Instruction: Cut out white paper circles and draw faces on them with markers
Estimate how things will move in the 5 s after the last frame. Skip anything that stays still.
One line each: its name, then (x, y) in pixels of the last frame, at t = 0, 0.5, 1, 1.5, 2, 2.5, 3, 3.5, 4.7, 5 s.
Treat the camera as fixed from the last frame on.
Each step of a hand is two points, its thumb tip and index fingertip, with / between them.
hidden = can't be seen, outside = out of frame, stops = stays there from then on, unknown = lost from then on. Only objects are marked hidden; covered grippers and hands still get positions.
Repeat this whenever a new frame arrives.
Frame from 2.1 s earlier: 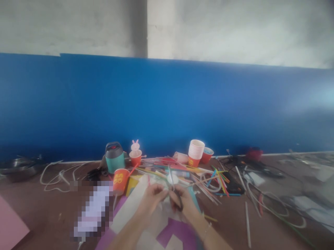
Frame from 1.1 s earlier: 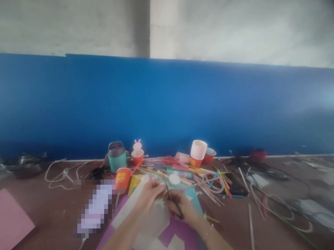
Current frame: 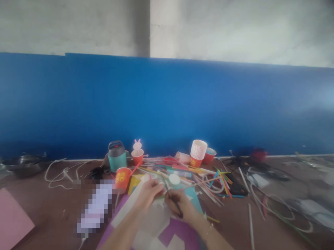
black-handled scissors: (170, 195) (170, 195) (170, 195) (171, 195) (170, 196) (170, 195) (174, 192) (176, 191) (178, 190) (190, 183)
small white paper circle: (160, 181) (160, 181) (159, 181) (159, 182) (159, 182) (159, 182) (164, 185) (167, 188) hidden hidden
left hand: (166, 184)/(162, 188) (166, 184)/(162, 188) (165, 184)/(161, 189) (164, 185)/(159, 190) (163, 186)/(158, 191) (163, 186)/(157, 192) (165, 186)/(164, 192) (171, 192)/(167, 196) (158, 216)/(161, 215) (152, 193)/(157, 199)
right hand: (166, 198)/(169, 204) (165, 197)/(169, 203) (166, 197)/(170, 205) (166, 200)/(169, 205) (166, 200)/(169, 205) (166, 200)/(169, 206) (168, 195)/(168, 197) (171, 192)/(172, 196) (172, 189)/(172, 191) (184, 178)/(184, 184)

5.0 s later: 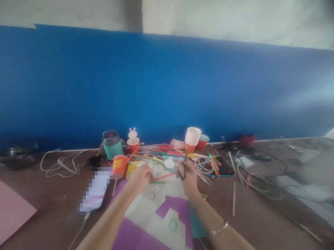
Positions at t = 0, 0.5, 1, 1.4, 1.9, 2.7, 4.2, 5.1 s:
black-handled scissors: (184, 167) (186, 165) (186, 164) (186, 166) (196, 160) hidden (190, 163) (189, 163)
large white paper sheet: (149, 200) (149, 200) (149, 200) (149, 200) (149, 200) (149, 200) (155, 197) (155, 192)
left hand: (148, 177)/(153, 181) (137, 164)/(142, 167) (168, 195)/(170, 196) (157, 182)/(163, 180) (155, 177)/(159, 175) (153, 173)/(157, 168) (151, 202)/(155, 193) (162, 210)/(160, 210)
right hand: (178, 162)/(178, 167) (180, 162)/(181, 166) (181, 161)/(181, 169) (181, 161)/(181, 167) (193, 156)/(193, 161) unknown

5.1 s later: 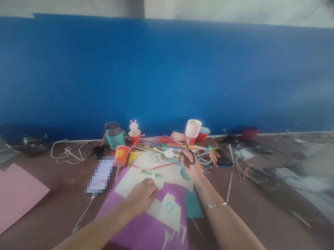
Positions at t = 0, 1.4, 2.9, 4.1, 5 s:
black-handled scissors: (187, 153) (186, 154) (178, 160) (164, 167) (164, 167)
white paper piece with green circle: hidden (171, 192) (168, 167) (158, 154) (158, 154)
large white paper sheet: (153, 178) (150, 177) (155, 185) stops
left hand: (160, 194)/(158, 194) (164, 193)/(162, 194) (163, 166)/(167, 167) (159, 156)/(161, 158) unknown
right hand: (183, 151)/(181, 153) (182, 151)/(180, 153) (172, 157)/(173, 161) (157, 171)/(159, 170) (156, 169)/(162, 171)

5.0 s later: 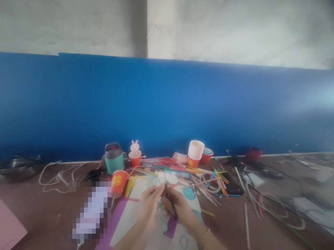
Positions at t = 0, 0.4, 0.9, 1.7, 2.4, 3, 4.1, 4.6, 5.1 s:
right hand: (159, 200)/(166, 202) (161, 198)/(172, 206) (160, 197)/(169, 205) (162, 195)/(170, 204) (163, 195)/(168, 202) (163, 196)/(167, 200) unknown

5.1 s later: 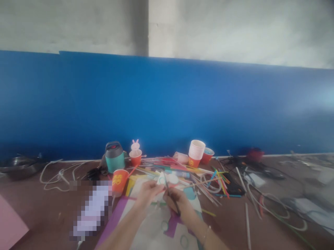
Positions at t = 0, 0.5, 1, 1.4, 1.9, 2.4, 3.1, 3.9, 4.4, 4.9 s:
right hand: (165, 195)/(167, 201) (166, 195)/(168, 202) (167, 194)/(168, 203) (161, 197)/(165, 203) (162, 198)/(167, 204) (162, 200)/(166, 204) stops

